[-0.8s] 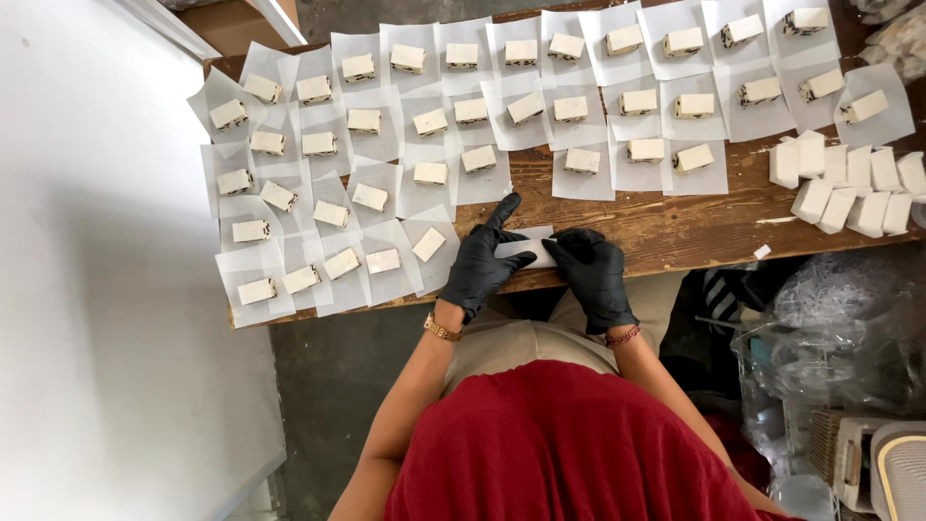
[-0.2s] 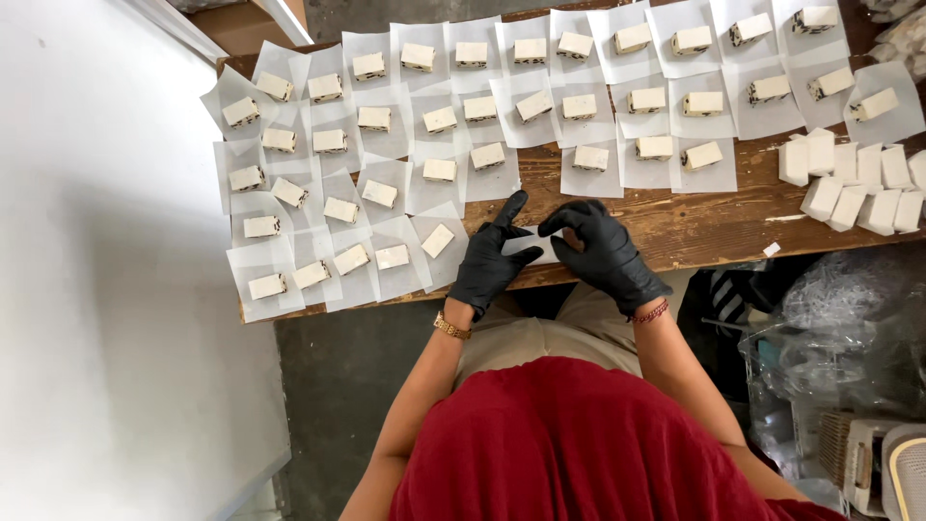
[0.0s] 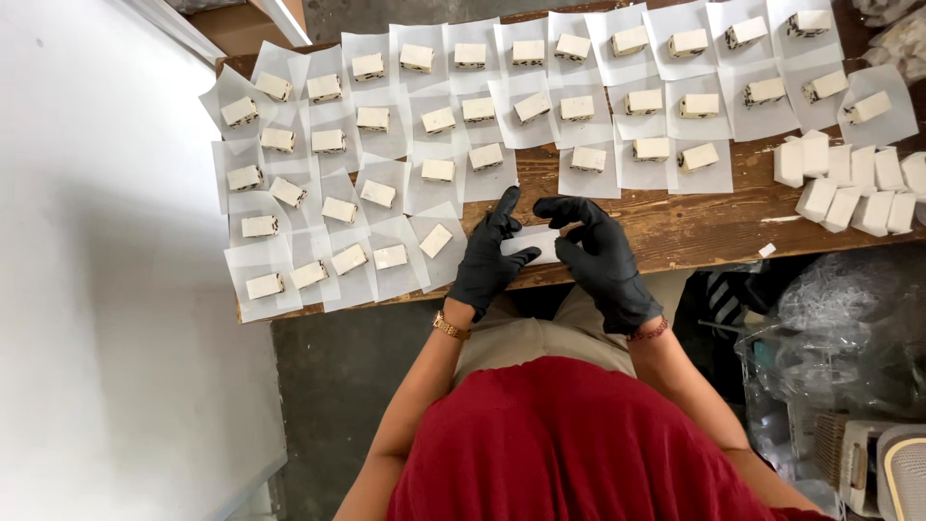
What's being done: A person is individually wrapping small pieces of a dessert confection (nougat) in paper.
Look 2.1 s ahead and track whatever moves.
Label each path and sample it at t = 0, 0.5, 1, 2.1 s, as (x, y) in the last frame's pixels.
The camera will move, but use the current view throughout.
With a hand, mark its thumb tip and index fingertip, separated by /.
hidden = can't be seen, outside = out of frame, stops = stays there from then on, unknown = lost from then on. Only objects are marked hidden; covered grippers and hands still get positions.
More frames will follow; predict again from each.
left hand: (539, 247)/(518, 196) (536, 248)/(512, 190) (531, 245)/(508, 188) (519, 279)/(496, 245)

